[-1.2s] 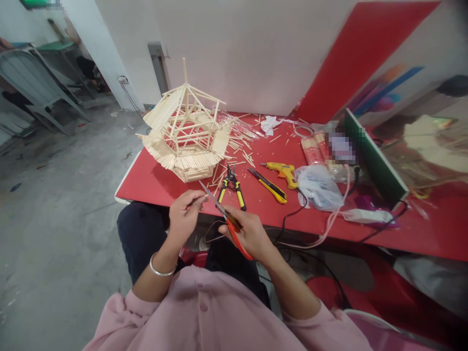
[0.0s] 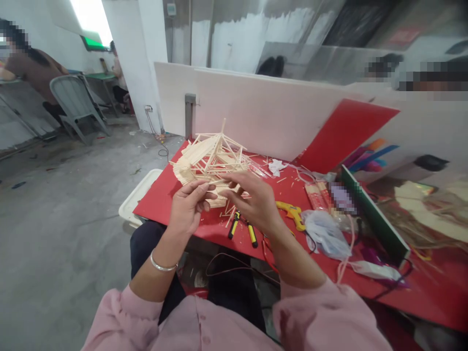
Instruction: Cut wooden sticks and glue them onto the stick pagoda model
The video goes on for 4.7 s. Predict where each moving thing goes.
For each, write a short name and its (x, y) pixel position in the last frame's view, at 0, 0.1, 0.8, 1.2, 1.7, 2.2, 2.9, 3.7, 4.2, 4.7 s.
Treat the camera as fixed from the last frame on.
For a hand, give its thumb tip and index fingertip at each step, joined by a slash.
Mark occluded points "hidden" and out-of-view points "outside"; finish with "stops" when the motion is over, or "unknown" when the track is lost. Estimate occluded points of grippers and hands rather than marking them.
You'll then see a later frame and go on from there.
thin wooden stick: (216, 184) (210, 177) (203, 162) (203, 162) (202, 163) (201, 163) (202, 163) (200, 163) (200, 164) (228, 213)
left hand: (210, 185)/(206, 182) (208, 181)/(205, 180) (199, 167)/(195, 169) (200, 165)/(197, 168) (200, 166)/(198, 168) (192, 164)/(192, 168) (198, 169)/(196, 170) (192, 166)/(192, 169) (197, 172)/(193, 174) (229, 209)/(222, 206)
right hand: (224, 190)/(221, 179) (213, 175)/(213, 177) (218, 164)/(206, 158) (215, 169)/(206, 156) (214, 169)/(206, 156) (214, 169)/(207, 156) (215, 169)/(207, 156) (215, 169)/(207, 156) (218, 171)/(207, 153) (231, 216)/(225, 214)

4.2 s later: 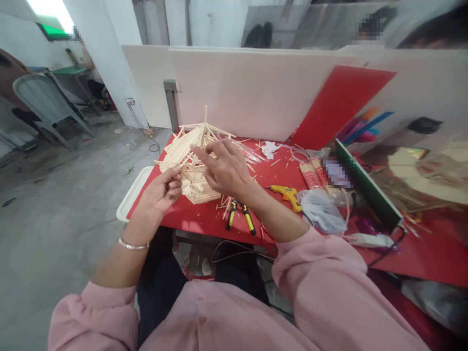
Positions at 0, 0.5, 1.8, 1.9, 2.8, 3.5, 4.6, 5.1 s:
red and yellow handled scissors: (263, 219) (263, 219) (262, 218) (262, 218) (268, 229) stops
yellow and black utility knife: hidden (278, 209) (278, 209) (278, 209) (267, 211) (248, 233) (271, 223) (232, 258)
thin wooden stick: (186, 161) (221, 209) (226, 224) (227, 226) (222, 233) (227, 229) (202, 265) (210, 267)
left hand: (184, 170)/(180, 173) (221, 206)/(214, 204) (232, 223)/(227, 223) (233, 223)/(229, 224) (227, 226)/(223, 227) (233, 228)/(229, 229) (209, 264)/(205, 269) (216, 255)/(212, 260)
right hand: (207, 166)/(192, 148) (225, 212)/(219, 210) (266, 225)/(264, 218) (269, 223)/(268, 216) (266, 216)/(266, 203) (253, 238)/(247, 222) (270, 233)/(267, 219) (235, 263)/(228, 250)

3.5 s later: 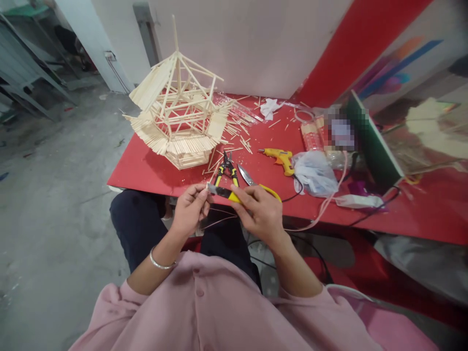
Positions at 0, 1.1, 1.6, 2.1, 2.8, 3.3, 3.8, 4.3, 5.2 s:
yellow and black utility knife: (230, 195) (250, 187) (206, 221) (206, 221) (239, 200) (205, 220) (252, 182) (267, 174) (267, 174)
yellow hot glue gun: (282, 157) (282, 157) (282, 157) (282, 157) (282, 157) (282, 157) (282, 157) (280, 156) (266, 82)
thin wooden stick: (205, 191) (180, 225) (187, 226) (188, 228) (184, 226) (188, 225) (187, 222) (169, 172) (161, 122)
left hand: (211, 189)/(209, 191) (185, 224)/(183, 229) (193, 216)/(191, 221) (193, 218)/(190, 222) (190, 221)/(190, 227) (195, 215)/(191, 219) (191, 214)/(192, 219) (174, 172)/(172, 176) (163, 119)/(156, 121)
right hand: (234, 200)/(230, 185) (253, 194)/(252, 182) (215, 224)/(208, 212) (214, 224)/(208, 212) (244, 204)/(241, 188) (217, 223)/(210, 211) (254, 186)/(257, 174) (280, 164)/(285, 162) (262, 121)/(262, 115)

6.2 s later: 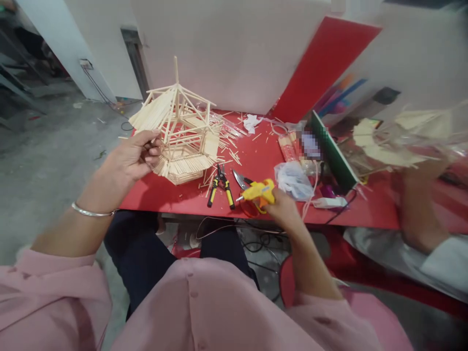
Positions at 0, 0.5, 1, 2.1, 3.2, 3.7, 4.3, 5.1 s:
yellow hot glue gun: (260, 192) (259, 172) (265, 149) (232, 132) (208, 93) (209, 92) (210, 93) (313, 179)
thin wooden stick: (159, 137) (159, 138) (160, 137) (159, 135) (163, 132) (163, 134) (163, 135) (238, 195)
left hand: (163, 135)/(153, 134) (163, 136)/(157, 138) (163, 134)/(157, 136) (165, 133)/(158, 137) (164, 137)/(156, 141) (161, 143)/(155, 146) (160, 144)/(155, 147) (234, 197)/(234, 202)
right hand: (261, 200)/(266, 198) (256, 182)/(262, 183) (260, 174)/(265, 166) (240, 155)/(235, 141) (206, 114)/(217, 96) (213, 114)/(222, 90) (215, 114)/(221, 93) (305, 190)/(300, 198)

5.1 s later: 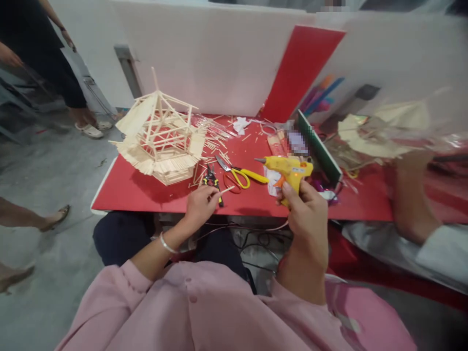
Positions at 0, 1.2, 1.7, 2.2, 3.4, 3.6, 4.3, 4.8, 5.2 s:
yellow hot glue gun: (288, 170) (243, 161) (246, 151) (253, 142) (213, 163) (210, 163) (207, 164) stops
long translucent glue stick: hidden hidden hidden hidden (356, 164) (365, 165) (353, 170) (326, 163) (322, 161)
left hand: (221, 193)/(221, 198) (246, 164)/(242, 169) (251, 155)/(246, 160) (265, 150)/(252, 153) (222, 170)/(221, 165) (218, 168)/(218, 165) (220, 170)/(217, 167) (222, 171)/(213, 170) (224, 172)/(212, 170)
right hand: (284, 182)/(282, 190) (265, 117)/(268, 118) unknown

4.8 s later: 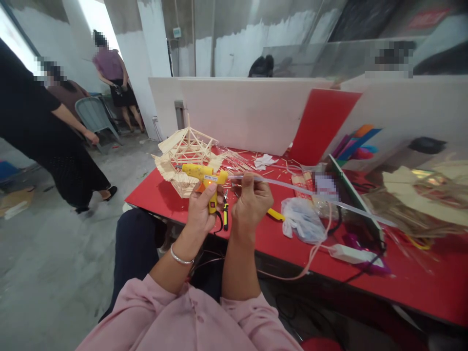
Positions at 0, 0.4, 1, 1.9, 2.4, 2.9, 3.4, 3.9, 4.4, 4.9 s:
yellow hot glue gun: (206, 175) (206, 175) (206, 179) (204, 180) (205, 181) (207, 183) (208, 185) (208, 184) (200, 181) (206, 185)
long translucent glue stick: (311, 193) (309, 191) (298, 198) (293, 201) (287, 201) (310, 223) (286, 209) (291, 194) (262, 200) (277, 207)
left hand: (217, 183)/(214, 183) (218, 184)/(214, 183) (220, 186)/(214, 184) (218, 189)/(211, 185) (218, 189)/(212, 186) (221, 192)/(213, 185) (222, 194)/(215, 190) (221, 192)/(215, 188) (207, 188)/(204, 182) (202, 190)/(216, 190)
right hand: (248, 171)/(242, 176) (247, 172)/(242, 178) (245, 175)/(239, 180) (240, 178)/(234, 183) (242, 181)/(234, 180) (242, 182)/(236, 184) (242, 182)/(232, 185) (240, 182)/(233, 188) (215, 187)/(214, 184) (208, 198)/(213, 192)

